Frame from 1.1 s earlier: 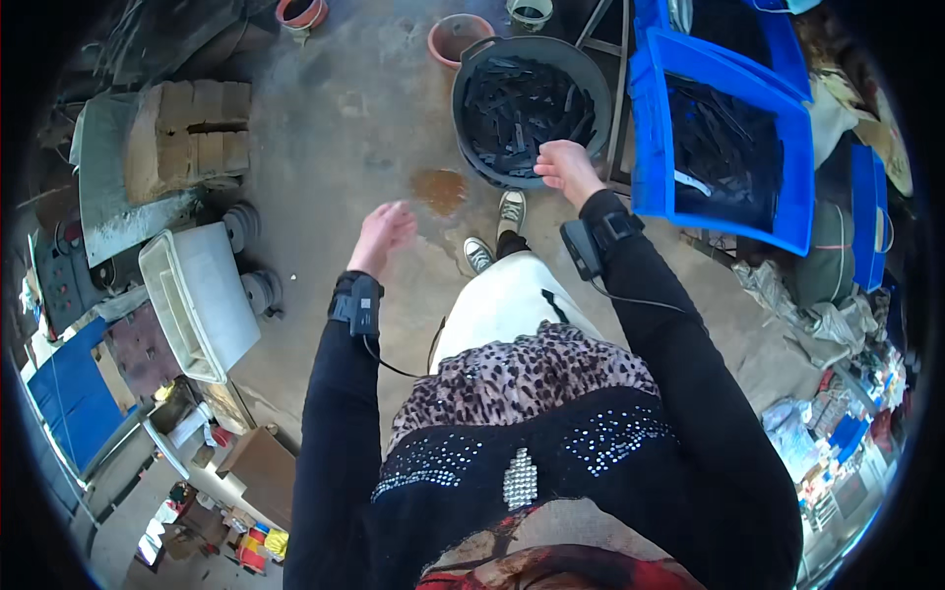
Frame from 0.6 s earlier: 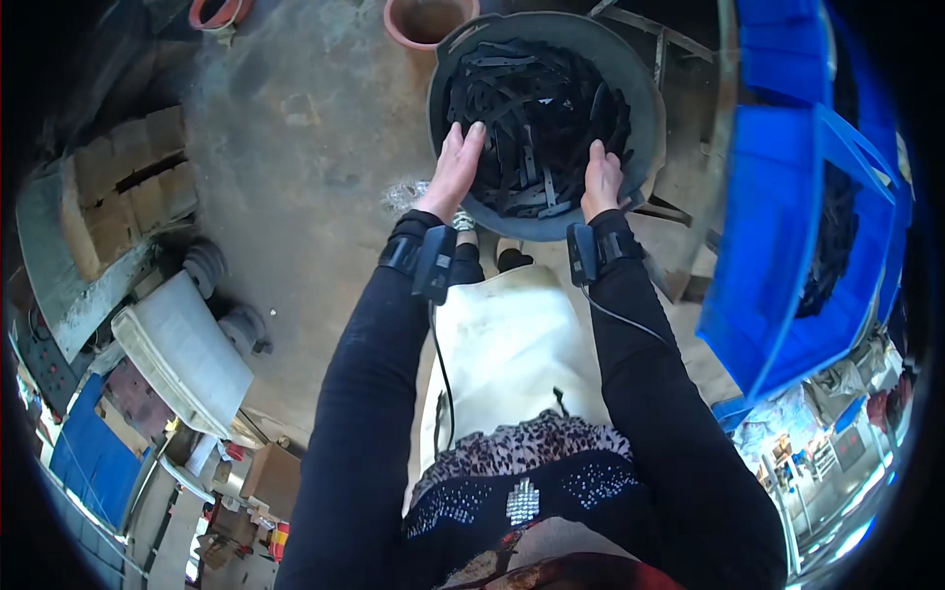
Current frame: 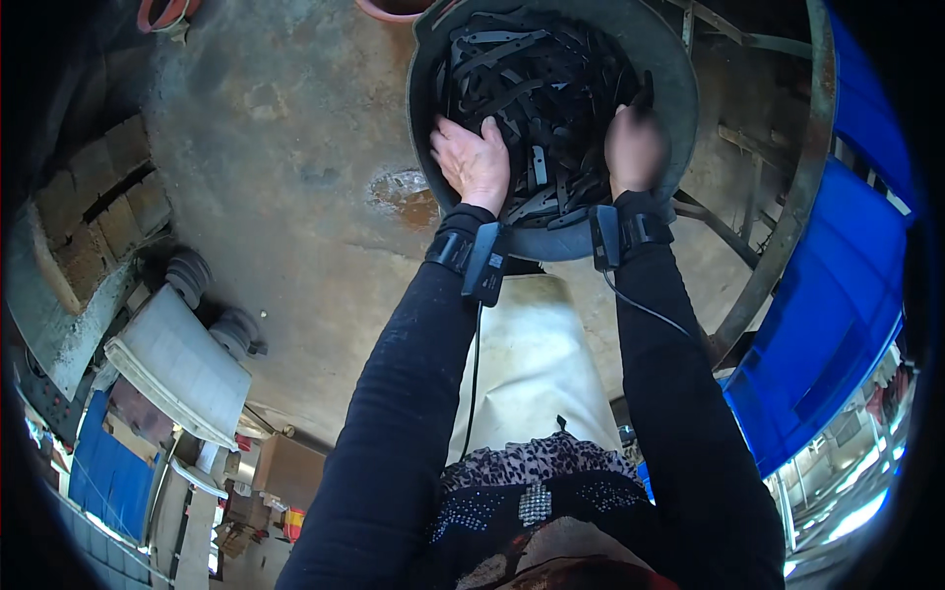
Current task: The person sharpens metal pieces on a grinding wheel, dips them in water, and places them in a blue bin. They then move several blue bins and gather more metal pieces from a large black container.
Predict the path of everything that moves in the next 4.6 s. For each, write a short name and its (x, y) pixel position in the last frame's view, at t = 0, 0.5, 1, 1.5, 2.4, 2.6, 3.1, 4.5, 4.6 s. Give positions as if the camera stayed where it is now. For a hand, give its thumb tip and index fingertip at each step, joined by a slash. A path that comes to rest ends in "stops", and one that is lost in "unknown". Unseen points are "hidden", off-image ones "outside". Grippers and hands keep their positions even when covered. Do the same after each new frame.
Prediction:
left hand: (494, 124)/(440, 118) (499, 143)/(444, 124) (522, 156)/(470, 126) (520, 152)/(462, 137) (508, 131)/(466, 137) (499, 124)/(467, 134) (494, 127)/(477, 136) (495, 121)/(506, 132) (486, 121)/(500, 131)
right hand: (616, 112)/(642, 127) (624, 107)/(645, 127) (572, 116)/(611, 115) (547, 120)/(596, 120) (515, 126)/(544, 130) (511, 129)/(544, 131) (508, 130)/(537, 140) (526, 120)/(564, 134) (520, 118)/(563, 131)

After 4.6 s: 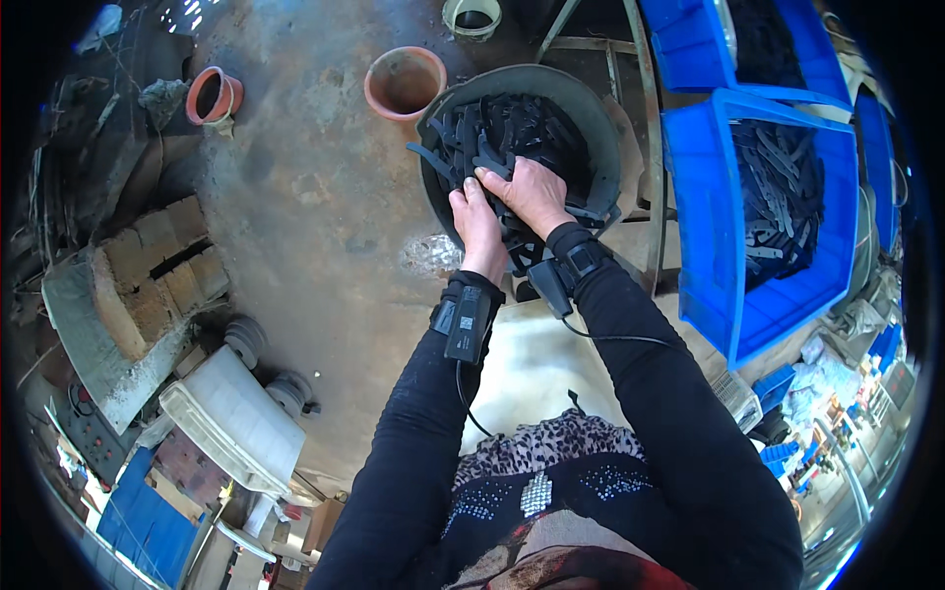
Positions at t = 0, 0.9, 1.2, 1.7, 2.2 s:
bunch of dark flat metal pieces: (483, 174) (684, 149) (817, 160) (770, 205) hidden
left hand: (467, 180)/(479, 185) (653, 85)/(635, 84) (826, 125)/(803, 119) (831, 175)/(810, 144) (529, 79)/(527, 73)
right hand: (484, 173)/(517, 175) (731, 116)/(721, 123) (839, 148)/(810, 155) (799, 170)/(779, 179) (765, 88)/(746, 95)

